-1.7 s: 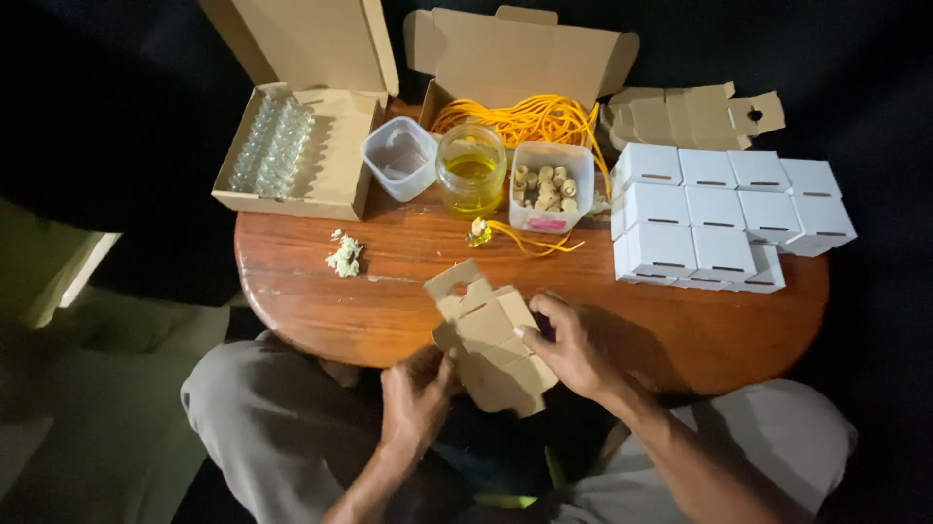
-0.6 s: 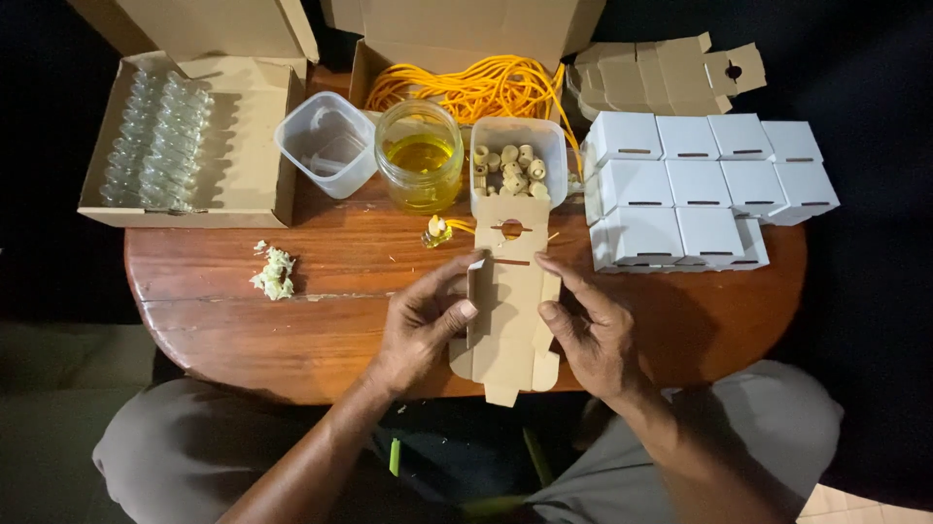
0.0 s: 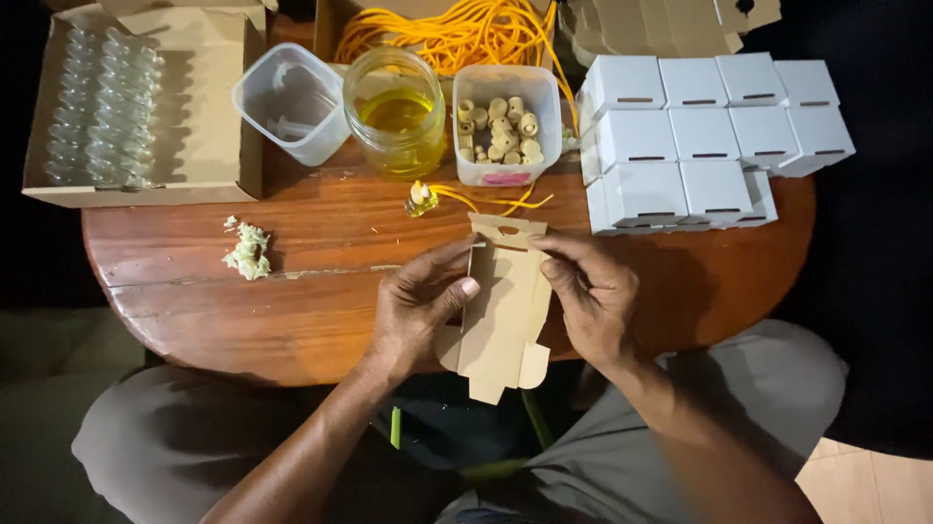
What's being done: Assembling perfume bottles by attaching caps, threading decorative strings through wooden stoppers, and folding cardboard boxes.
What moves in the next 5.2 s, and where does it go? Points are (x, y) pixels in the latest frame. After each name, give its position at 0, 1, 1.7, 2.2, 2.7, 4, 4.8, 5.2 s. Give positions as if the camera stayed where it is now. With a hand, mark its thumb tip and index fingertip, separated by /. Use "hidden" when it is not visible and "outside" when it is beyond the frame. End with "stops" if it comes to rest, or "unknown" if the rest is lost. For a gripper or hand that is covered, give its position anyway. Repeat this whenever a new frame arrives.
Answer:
small folding cardboard box: (499, 313) (494, 326) (486, 342) (480, 347) (479, 352) (468, 295) (469, 295) (476, 296)
left hand: (480, 284)/(470, 239) (477, 278)/(472, 245) (473, 276)/(466, 265) (471, 276)/(453, 271) (463, 267)/(463, 264) (433, 265)/(430, 246) (455, 291)/(449, 259) (442, 292)/(442, 259)
right hand: (539, 260)/(532, 240) (534, 260)/(512, 236) (509, 277)/(487, 269) (502, 288)/(481, 262) (485, 353)/(469, 246) (482, 324)/(497, 254) (443, 312)/(474, 226) (438, 211)/(420, 181)

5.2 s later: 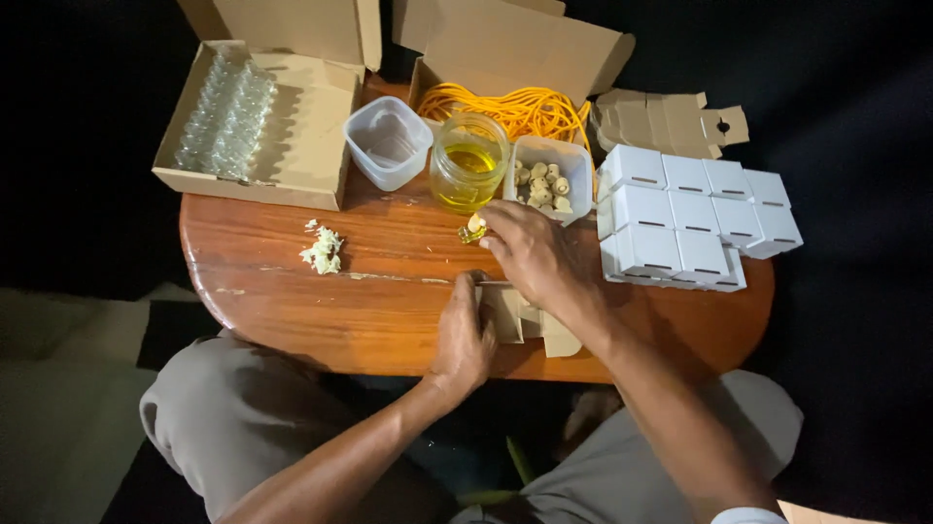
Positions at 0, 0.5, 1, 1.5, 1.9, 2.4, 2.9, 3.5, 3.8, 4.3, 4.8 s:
small folding cardboard box: (510, 314) (522, 311) (509, 317) (504, 311) (511, 304) (501, 301) (507, 297) (494, 299) (500, 299) (510, 299) (510, 296)
small perfume bottle with orange string: (472, 229) (508, 229) (501, 304) (492, 297) (490, 296) (488, 293) (484, 292) (485, 292) (486, 293) (484, 289) (480, 288)
left hand: (481, 308)/(485, 280) (489, 294)/(488, 279) (481, 281)/(489, 275) (478, 276)/(486, 268) (498, 284)/(484, 269) (475, 273)/(481, 271) (483, 275)/(480, 269) (472, 273)/(481, 270) (474, 274)/(479, 273) (503, 280)/(481, 270) (500, 277)/(479, 273)
right hand: (486, 241)/(477, 215) (520, 231)/(509, 213) (508, 289)/(506, 276) (496, 297)/(483, 269) (552, 308)/(539, 291) (510, 304)/(494, 299) (533, 309)/(519, 306) (489, 300)/(493, 307) (501, 292)/(493, 295) (544, 290)/(529, 270) (571, 292)/(567, 267)

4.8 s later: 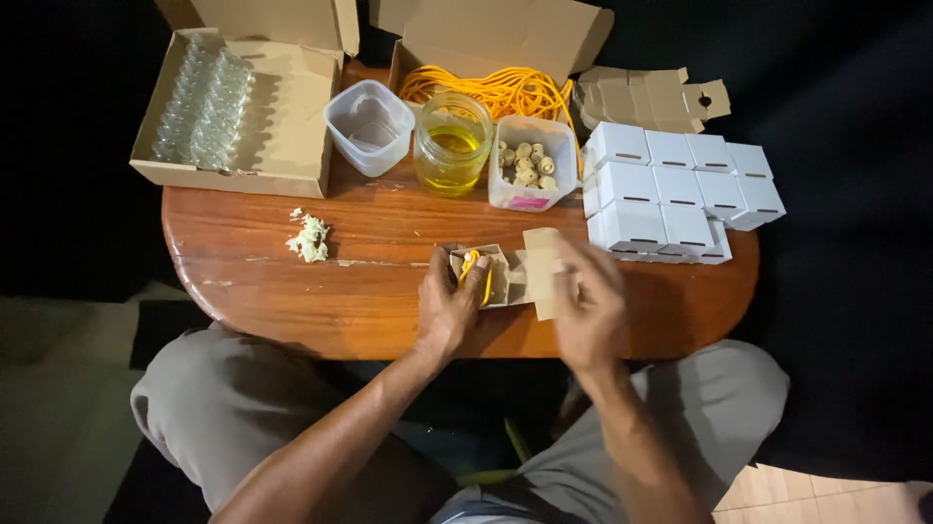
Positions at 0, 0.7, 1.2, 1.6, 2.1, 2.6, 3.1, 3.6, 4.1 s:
small perfume bottle with orange string: (469, 269) (467, 259) (475, 264) (478, 271) (484, 273) (486, 272) (488, 274) (496, 278) hidden
left hand: (488, 257)/(468, 255) (487, 247)/(473, 241) (494, 259)/(474, 240) (496, 266)/(479, 254) (501, 271)/(485, 250) (502, 271)/(487, 251) (505, 272)/(488, 250) (480, 259)/(490, 245) (482, 257)/(505, 245)
right hand: (559, 268)/(553, 243) (517, 320)/(525, 219) (505, 321)/(523, 236) (501, 327)/(518, 246) (500, 326)/(516, 254) (503, 320)/(521, 254) (504, 315)/(514, 249) (501, 314)/(516, 246) (492, 316)/(513, 252)

